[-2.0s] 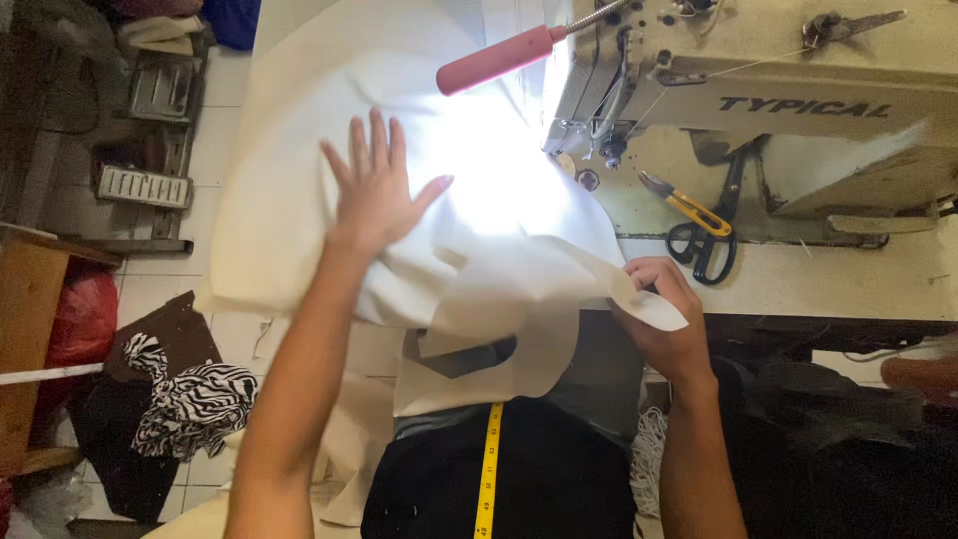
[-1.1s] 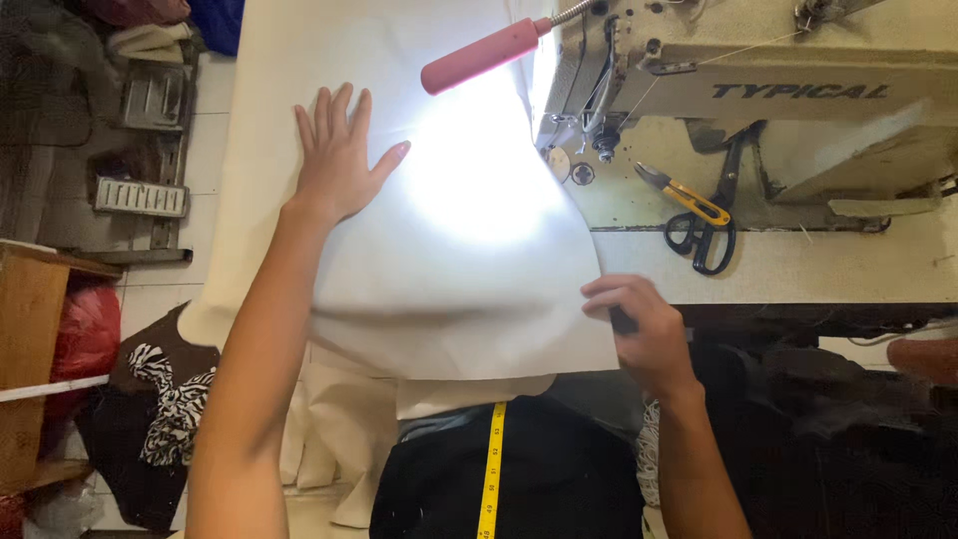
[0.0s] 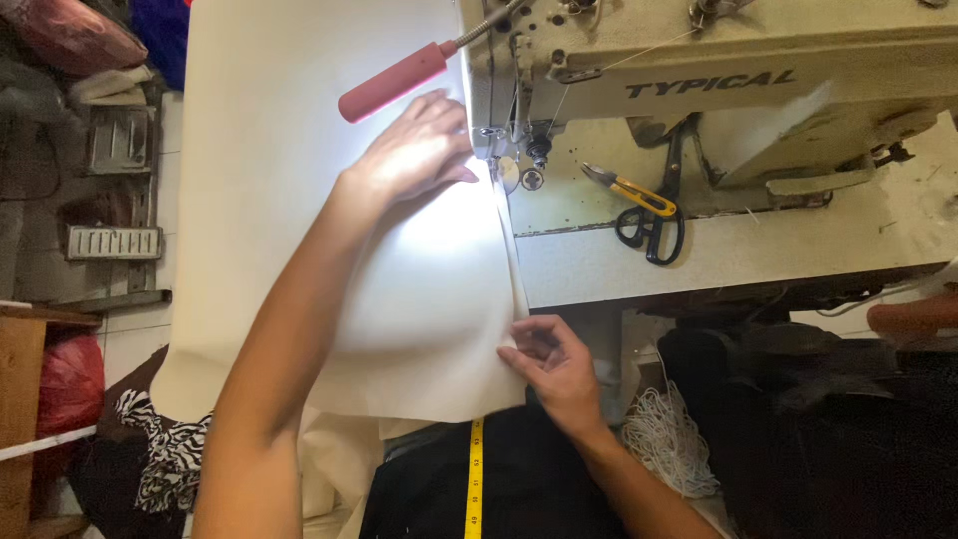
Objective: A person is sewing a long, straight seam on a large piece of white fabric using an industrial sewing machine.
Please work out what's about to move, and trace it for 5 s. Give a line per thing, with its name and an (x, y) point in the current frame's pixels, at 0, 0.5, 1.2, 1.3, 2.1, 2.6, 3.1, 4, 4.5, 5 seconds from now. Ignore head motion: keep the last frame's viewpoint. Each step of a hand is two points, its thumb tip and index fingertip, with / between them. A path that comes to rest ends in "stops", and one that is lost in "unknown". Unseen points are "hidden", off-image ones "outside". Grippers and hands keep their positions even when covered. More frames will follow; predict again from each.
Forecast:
large white fabric piece: (344, 217) (339, 215) (341, 208) (338, 210) (332, 214) (331, 216) (325, 221) stops
left hand: (473, 185)/(463, 154) (469, 172)/(486, 100) (472, 172)/(495, 120) (461, 181)/(480, 134) (426, 207)/(442, 182) (440, 198)/(429, 189) (431, 218)/(433, 189) (433, 215)/(428, 184) (440, 222)/(429, 184) (441, 219)/(433, 177)
right hand: (504, 355)/(513, 331) (510, 357)/(512, 362) (503, 358)/(506, 361) (498, 366)/(506, 356) (492, 352)/(486, 355) (497, 268)/(495, 258) (533, 176)/(544, 160) (445, 261)/(465, 260) (453, 264)/(464, 260) (458, 261)/(467, 259)

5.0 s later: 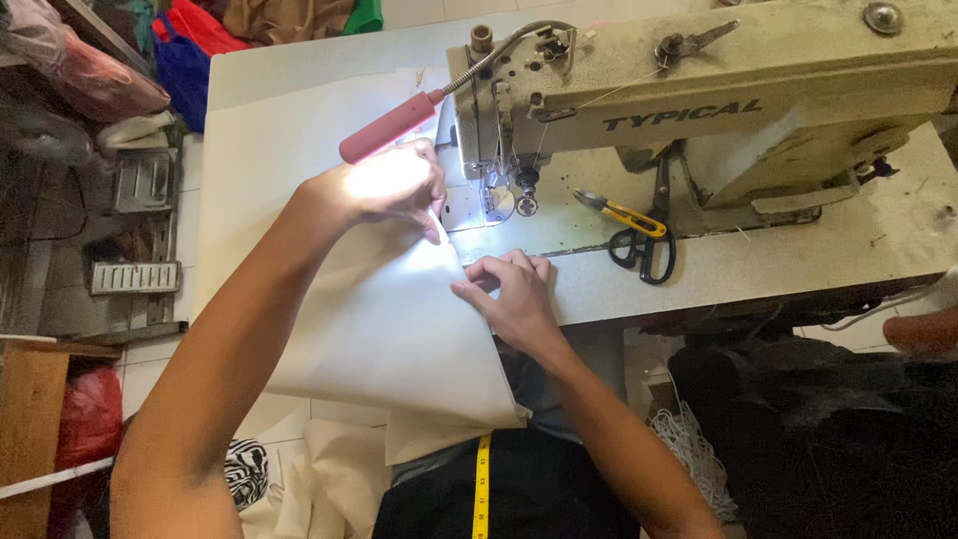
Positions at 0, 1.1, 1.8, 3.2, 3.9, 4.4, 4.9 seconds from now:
large white fabric piece: (329, 252) (329, 256) (339, 260) (351, 233) (355, 228) (350, 231) (358, 228)
left hand: (441, 247)/(433, 208) (440, 240)/(436, 215) (445, 232)/(444, 214) (479, 177)/(480, 158) (475, 170)/(477, 137) (499, 138)/(491, 108) (350, 206)/(294, 166)
right hand: (457, 286)/(467, 284) (460, 284)/(466, 282) (467, 291)/(462, 283) (497, 242)/(491, 242) (493, 239)/(487, 232) (500, 241)/(495, 238) (503, 238)/(497, 236)

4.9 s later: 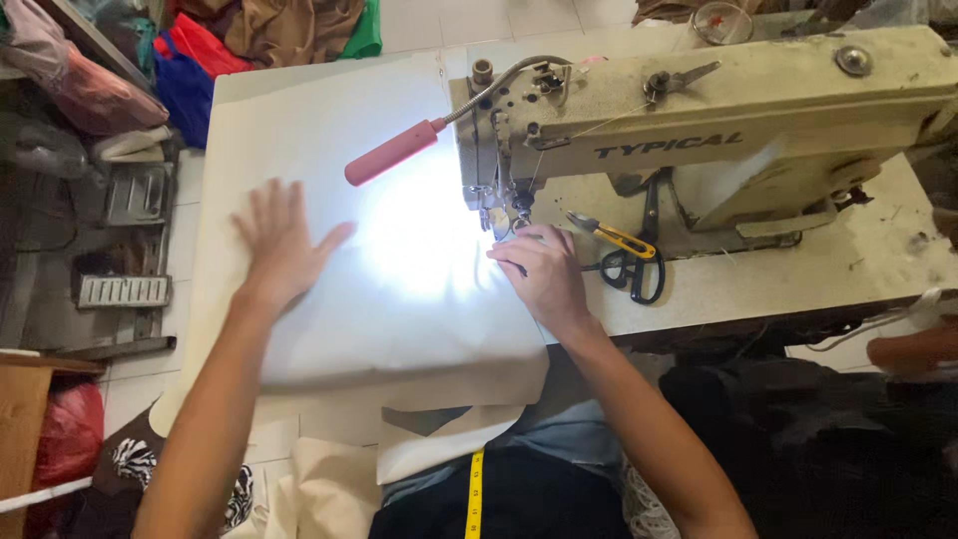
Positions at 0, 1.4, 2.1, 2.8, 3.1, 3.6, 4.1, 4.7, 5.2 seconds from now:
left hand: (349, 226)/(295, 186) (479, 270)/(484, 226) (474, 271)/(482, 229) (475, 272)/(482, 228) (475, 272)/(482, 229) (473, 272)/(480, 229) (473, 271)/(478, 230) (473, 274)/(480, 230) (473, 273)/(477, 222)

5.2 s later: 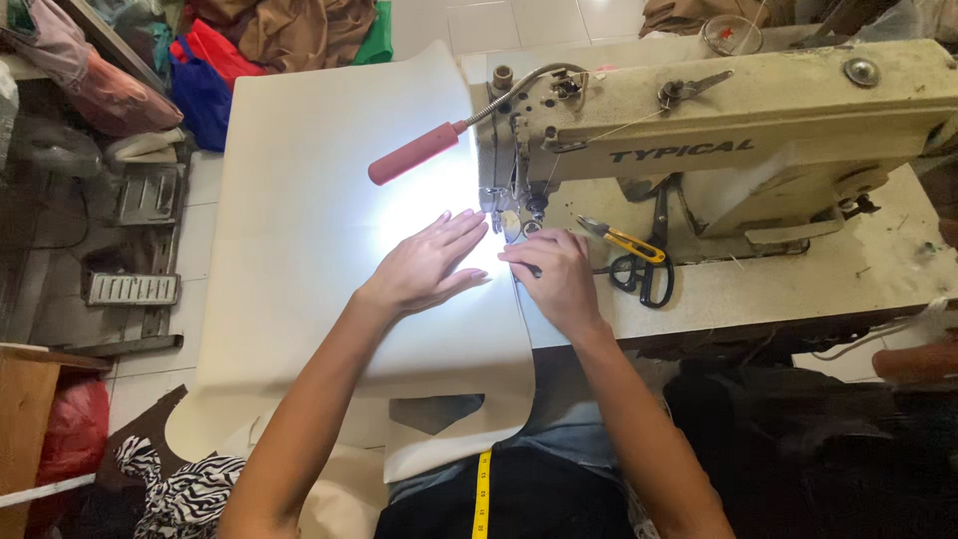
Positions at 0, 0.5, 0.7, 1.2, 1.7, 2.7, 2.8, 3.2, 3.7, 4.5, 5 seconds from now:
right hand: (509, 265)/(503, 260) (509, 264)/(505, 259) (511, 263)/(507, 259) (512, 261)/(507, 257) (513, 262)/(509, 259) (512, 262)/(507, 259) (512, 262)/(508, 259) (511, 263)/(507, 260) (580, 249)/(575, 245) outside/(939, 38) (942, 113)/outside

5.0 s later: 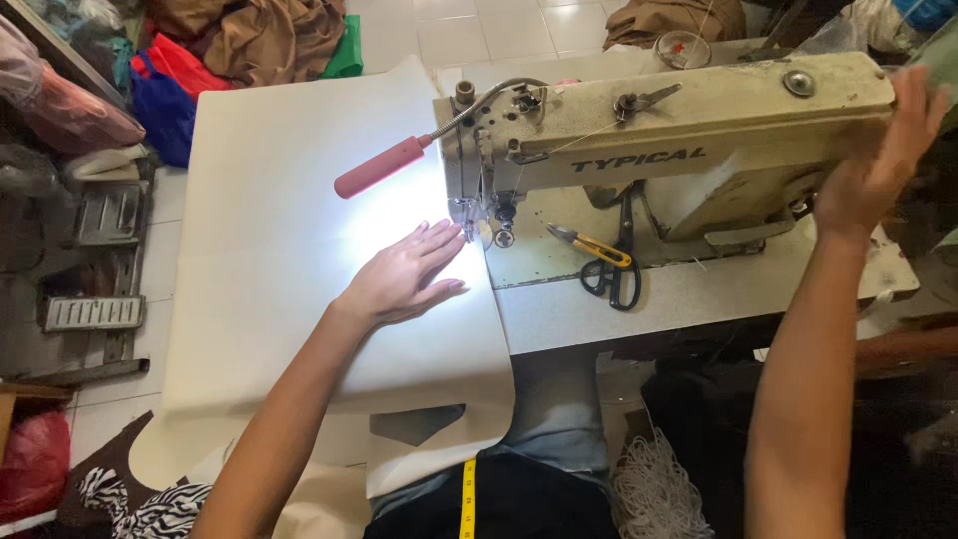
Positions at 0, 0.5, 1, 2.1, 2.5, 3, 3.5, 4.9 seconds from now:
large white fabric piece: (329, 265) (327, 264) (332, 262) (334, 265) (339, 274) (337, 283) (329, 272) (329, 268)
left hand: (461, 286)/(464, 236) (461, 287)/(459, 237) (493, 418)/(495, 368) (378, 285)/(383, 264) (491, 417)/(457, 394) (467, 472)/(471, 449) (468, 281)/(457, 238) (464, 293)/(461, 241)
right hand: (869, 121)/(902, 79) (751, 278)/(779, 259) (498, 403)/(539, 381) (477, 440)/(470, 422) (476, 446)/(469, 432) (480, 443)/(477, 403) (497, 392)/(497, 402) unknown

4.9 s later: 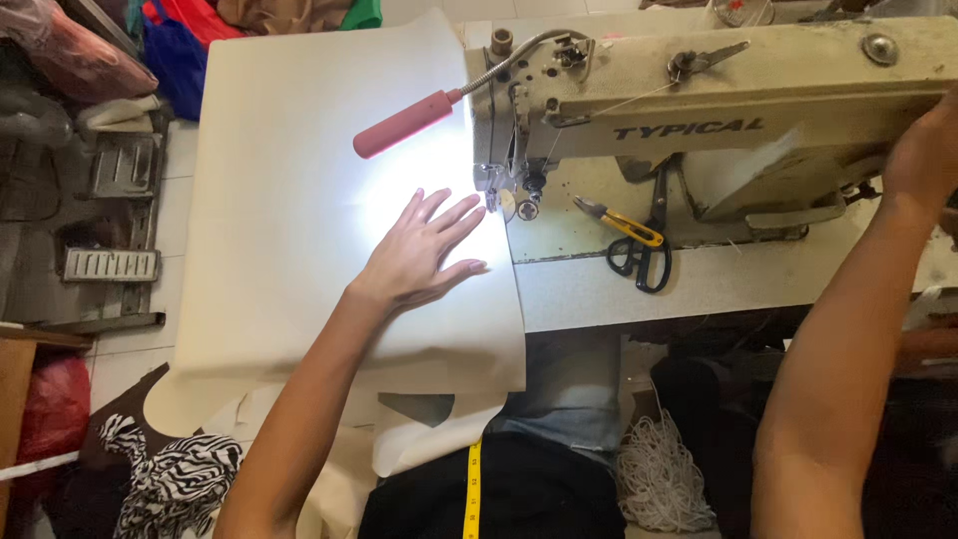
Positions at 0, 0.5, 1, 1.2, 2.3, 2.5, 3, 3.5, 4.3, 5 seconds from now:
large white fabric piece: (344, 232) (346, 232) (342, 232) (339, 229) (348, 261) (349, 267) (354, 272) (353, 272) (348, 269) (344, 269)
left hand: (485, 266)/(483, 211) (486, 267)/(484, 210) (483, 267)/(482, 210) (483, 268)/(482, 210) (484, 441)/(503, 416) (482, 453)/(500, 439) (489, 484)/(510, 457) (496, 483)/(506, 465) (507, 485)/(502, 474) (516, 451)/(492, 468)

